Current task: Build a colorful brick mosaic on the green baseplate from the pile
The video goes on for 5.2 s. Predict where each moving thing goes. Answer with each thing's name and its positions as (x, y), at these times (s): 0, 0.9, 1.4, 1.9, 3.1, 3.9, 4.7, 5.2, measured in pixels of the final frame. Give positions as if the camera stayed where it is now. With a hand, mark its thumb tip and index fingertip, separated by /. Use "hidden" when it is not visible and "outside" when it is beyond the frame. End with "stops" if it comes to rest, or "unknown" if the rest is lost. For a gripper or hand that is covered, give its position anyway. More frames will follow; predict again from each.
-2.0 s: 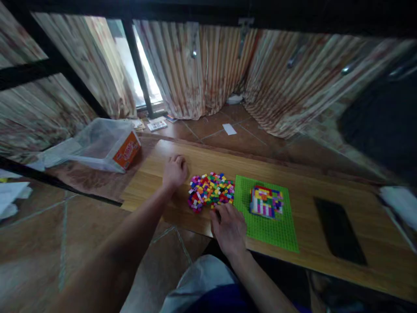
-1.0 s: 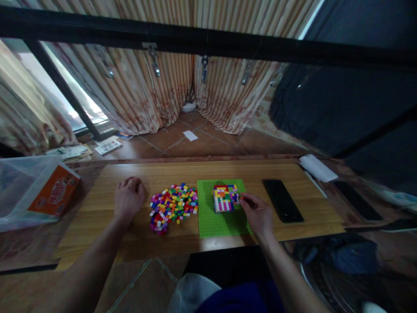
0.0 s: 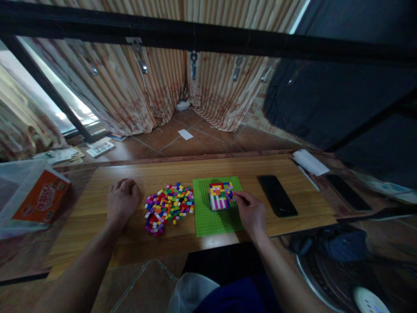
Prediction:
small pale brick: hidden hidden hidden hidden hidden (194, 223) (226, 206) (236, 195)
left hand: (135, 187)/(137, 184) (133, 185)/(137, 184) (151, 204)/(146, 195) (160, 200)/(161, 192) (136, 212)/(140, 205) (138, 212)/(144, 205) (145, 210)/(148, 205) (147, 211)/(148, 205)
right hand: (236, 196)/(232, 194) (237, 194)/(236, 193) (176, 198)/(176, 187) (171, 194)/(168, 190) (180, 201)/(177, 202) (195, 225)/(192, 226) (228, 210)/(225, 205) (239, 197)/(235, 194)

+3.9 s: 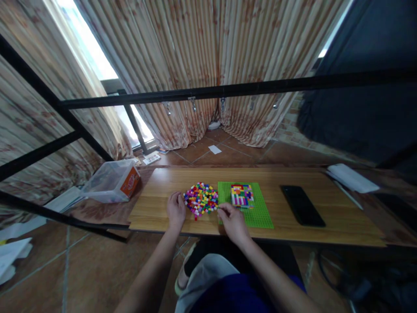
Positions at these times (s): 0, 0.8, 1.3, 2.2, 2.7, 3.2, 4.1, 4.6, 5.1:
small pale brick: (218, 208) (244, 199) (255, 194) (250, 194) hidden hidden hidden hidden hidden
small white brick: hidden hidden hidden hidden hidden hidden (232, 199) (251, 193) (251, 194)
left hand: (180, 196)/(184, 193) (184, 195)/(186, 194) (185, 196)/(186, 194) (186, 197)/(187, 194) (186, 196)/(186, 194) (209, 204)/(212, 200) (231, 199)/(234, 201) (251, 195)/(251, 196) (250, 195)/(251, 197)
right hand: (218, 209)/(217, 210) (245, 201)/(244, 199) (257, 196)/(255, 194) (254, 196)/(254, 189) (257, 198)/(257, 194) (269, 198)/(266, 197) stops

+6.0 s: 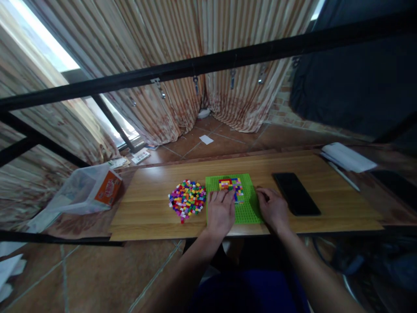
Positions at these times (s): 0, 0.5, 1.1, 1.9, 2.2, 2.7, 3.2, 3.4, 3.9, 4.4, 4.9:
left hand: (233, 200)/(236, 193) (191, 201)/(191, 197) (193, 196)/(195, 196) (238, 190)/(239, 192) (238, 191)/(239, 192) (235, 193)/(238, 190) (236, 197)/(240, 194) (237, 196)/(239, 195) (196, 194)/(197, 186) (192, 193)/(194, 187) (221, 196)/(227, 195)

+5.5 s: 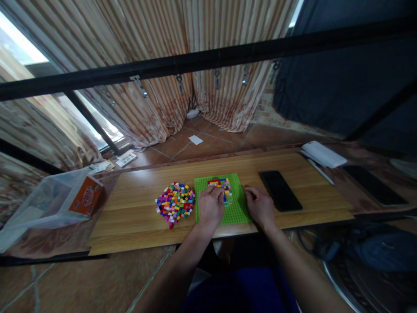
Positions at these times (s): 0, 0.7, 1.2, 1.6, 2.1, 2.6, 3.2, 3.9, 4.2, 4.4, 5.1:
small yellow brick: hidden hidden hidden hidden hidden hidden (208, 195) (221, 193) (222, 193) (223, 193) hidden
left hand: (222, 194)/(226, 193) (221, 195)/(223, 191) (223, 198)/(226, 193) (223, 198)/(226, 194) (196, 192)/(202, 186) (183, 189)/(187, 189) (209, 196)/(211, 196) (223, 196)/(221, 196) (219, 197)/(222, 197) (218, 196)/(222, 195) (221, 197)/(223, 201)

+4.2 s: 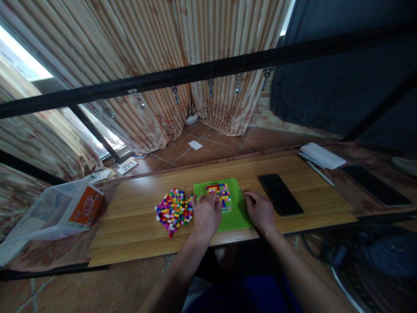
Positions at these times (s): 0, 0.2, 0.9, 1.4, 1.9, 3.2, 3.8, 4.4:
left hand: (218, 203)/(221, 203) (218, 202)/(221, 201) (221, 203)/(223, 207) (204, 216)/(206, 205) (183, 218)/(186, 210) (157, 223)/(159, 216) stops
right hand: (247, 196)/(242, 196) (247, 196)/(242, 196) (247, 197)/(243, 196) (246, 198)/(244, 197) (247, 197)/(245, 196) (232, 200)/(232, 201) (232, 194)/(232, 195) (228, 194)/(228, 195)

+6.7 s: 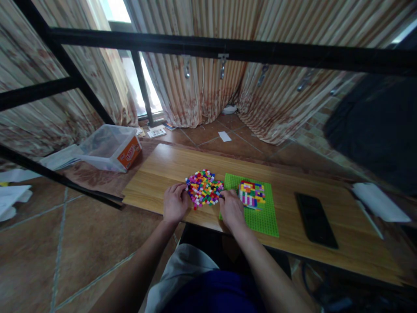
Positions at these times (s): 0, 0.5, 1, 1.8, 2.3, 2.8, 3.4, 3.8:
small purple brick: (220, 195) (225, 197) (259, 198) (257, 198) (257, 198) hidden hidden hidden
right hand: (222, 198)/(218, 196) (224, 198)/(222, 198) (264, 201)/(259, 199) (261, 200)/(256, 199) (262, 203)/(256, 200) (229, 205)/(223, 202) (215, 204)/(211, 204) (216, 200)/(212, 201)

